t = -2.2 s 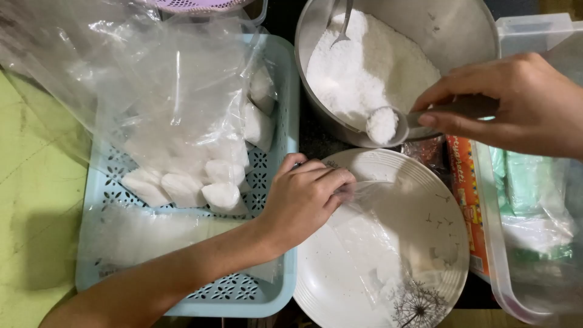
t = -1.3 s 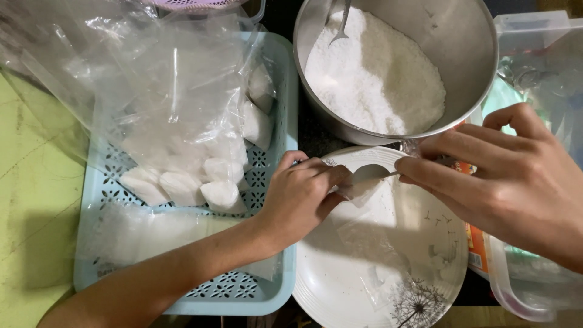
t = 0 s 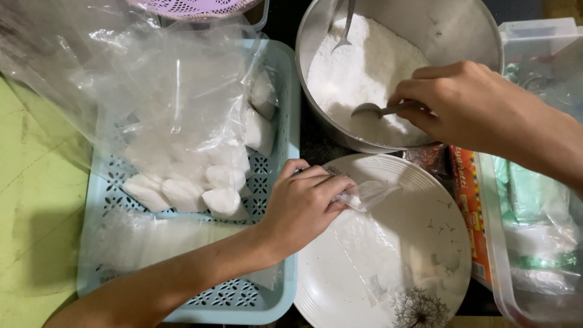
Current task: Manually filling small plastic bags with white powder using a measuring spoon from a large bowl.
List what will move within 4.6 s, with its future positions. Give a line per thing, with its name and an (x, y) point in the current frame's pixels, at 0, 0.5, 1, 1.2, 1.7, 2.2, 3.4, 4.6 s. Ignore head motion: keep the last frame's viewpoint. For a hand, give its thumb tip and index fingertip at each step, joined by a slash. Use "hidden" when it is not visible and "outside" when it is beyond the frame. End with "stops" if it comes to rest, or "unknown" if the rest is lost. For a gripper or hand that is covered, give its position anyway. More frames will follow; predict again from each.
gray measuring spoon: (388, 110) (408, 114) (412, 168) (404, 172) (394, 183) (407, 73) (412, 115) (395, 179)
right hand: (400, 114)/(396, 103) (425, 114)/(412, 109) (430, 180)/(413, 156) (423, 177)/(409, 162) (417, 174)/(408, 179) (420, 75)/(412, 63) (428, 117)/(411, 110) (417, 177)/(408, 169)

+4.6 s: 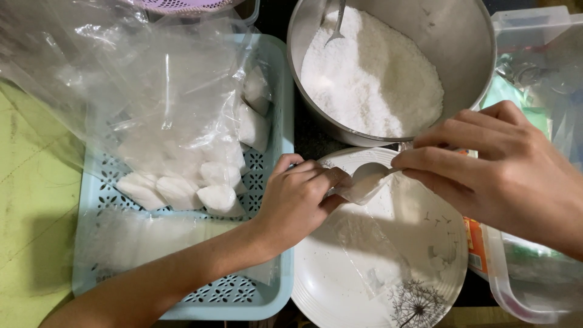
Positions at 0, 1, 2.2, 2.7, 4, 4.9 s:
gray measuring spoon: (389, 171) (371, 84) (409, 165) (398, 169) (372, 76) (413, 123)
left hand: (354, 198)/(344, 184) (342, 197)/(347, 186) (351, 196)/(339, 186) (345, 194)/(343, 186) (345, 200)/(347, 187) (344, 199)/(345, 187)
right hand: (411, 169)/(402, 160) (387, 76)/(373, 80) (420, 177)/(411, 157) (413, 172)/(408, 158) (383, 68)/(372, 70) (430, 136)/(405, 113)

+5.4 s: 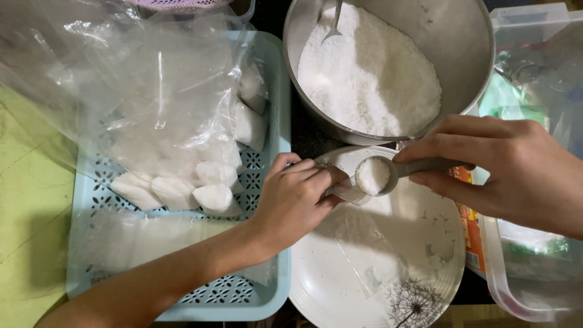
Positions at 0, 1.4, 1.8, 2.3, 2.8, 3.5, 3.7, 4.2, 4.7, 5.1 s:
gray measuring spoon: (403, 169) (393, 183) (394, 63) (374, 103) (397, 108) (395, 169) (396, 163) (389, 175) (379, 198) (377, 204)
left hand: (339, 191)/(324, 194) (349, 191)/(346, 184) (341, 195)/(345, 186) (341, 195)/(345, 186) (341, 198)/(344, 185) (335, 192)/(322, 193) (336, 191)/(326, 191) (347, 192)/(343, 183) (348, 190)/(343, 181) (354, 198)/(340, 177)
right hand: (419, 176)/(397, 159) (421, 170)/(400, 175) (409, 58)/(398, 50) (392, 99)/(379, 98) (415, 110)/(395, 105) (411, 177)/(397, 159) (412, 166)/(402, 153) (413, 171)/(405, 168) (384, 192)/(376, 178) (380, 191)/(379, 186)

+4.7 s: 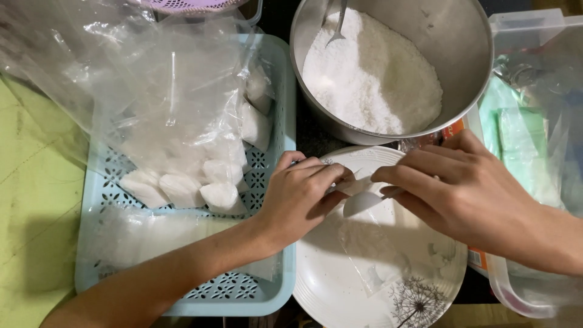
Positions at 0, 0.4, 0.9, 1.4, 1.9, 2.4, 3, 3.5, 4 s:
gray measuring spoon: (383, 197) (380, 202) (402, 81) (375, 96) (391, 102) (395, 178) (391, 192) (391, 173) (388, 190)
small clear plastic bag: (366, 231) (364, 229) (363, 224) (364, 223) (364, 226) (363, 228) (353, 229) stops
left hand: (351, 189)/(347, 180) (357, 197)/(344, 177) (344, 188)/(348, 176) (348, 188)/(334, 188) (345, 186)/(339, 185) (338, 190)/(344, 171) (345, 183)/(347, 176) (349, 191)/(346, 170) (342, 193)/(350, 171)
right hand: (387, 191)/(380, 177) (383, 190)/(382, 185) (421, 85)/(413, 73) (384, 92)/(378, 91) (409, 101)/(390, 101) (403, 193)/(389, 168) (403, 195)/(392, 186) (399, 183)/(398, 175) (401, 189)/(388, 181)

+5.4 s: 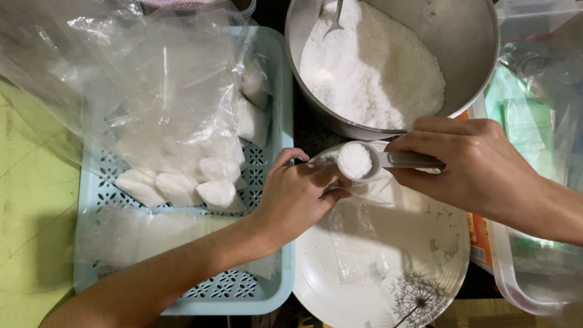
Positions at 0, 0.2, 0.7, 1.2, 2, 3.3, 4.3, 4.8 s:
gray measuring spoon: (388, 159) (390, 160) (431, 170) (419, 175) (381, 57) (428, 147) (400, 171) (422, 191)
left hand: (349, 192)/(342, 181) (348, 189)/(344, 179) (351, 189)/(337, 180) (351, 186)/(343, 176) (344, 185)/(339, 184) (345, 184)/(337, 181) (341, 186)/(337, 184) (334, 181)/(337, 179)
right hand: (393, 165)/(392, 149) (392, 170)/(391, 149) (432, 179)/(434, 156) (426, 182)/(446, 162) (394, 47)/(388, 51) (434, 159)/(423, 134) (411, 172)/(411, 156) (430, 195)/(423, 190)

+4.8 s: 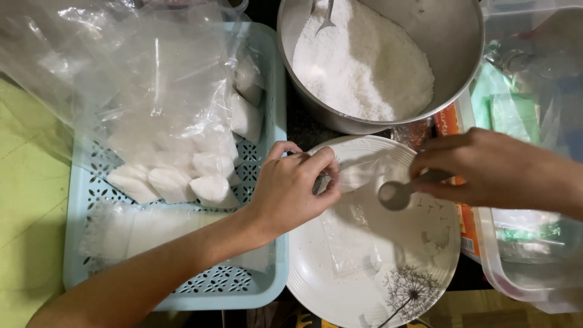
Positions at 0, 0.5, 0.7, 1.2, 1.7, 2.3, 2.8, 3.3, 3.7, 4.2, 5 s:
gray measuring spoon: (414, 185) (387, 184) (387, 184) (387, 184) (387, 184) (395, 167) (396, 169) (414, 186) (422, 131) (419, 140) (410, 142)
small clear plastic bag: (351, 216) (348, 216) (346, 209) (366, 171) (384, 157) (349, 208) (350, 220) (345, 213) (347, 201) (346, 205) (347, 207)
left hand: (329, 176)/(332, 174) (337, 175)/(336, 173) (347, 178)/(340, 170) (351, 181)/(348, 182) (353, 181)/(353, 174) (355, 173)/(362, 170) (360, 188)/(351, 183) (343, 170)/(338, 158) (341, 171)/(340, 159) (342, 172)/(345, 154) (346, 175)/(344, 159)
right hand: (422, 190)/(416, 185) (372, 198)/(359, 152) (371, 180)/(358, 175) (416, 150)/(403, 133) (379, 174)/(365, 168) (362, 202)/(360, 205) (406, 182)/(378, 173) (423, 198)/(397, 177) (422, 148)/(416, 116) (419, 156)/(412, 123) (407, 157)/(407, 126)

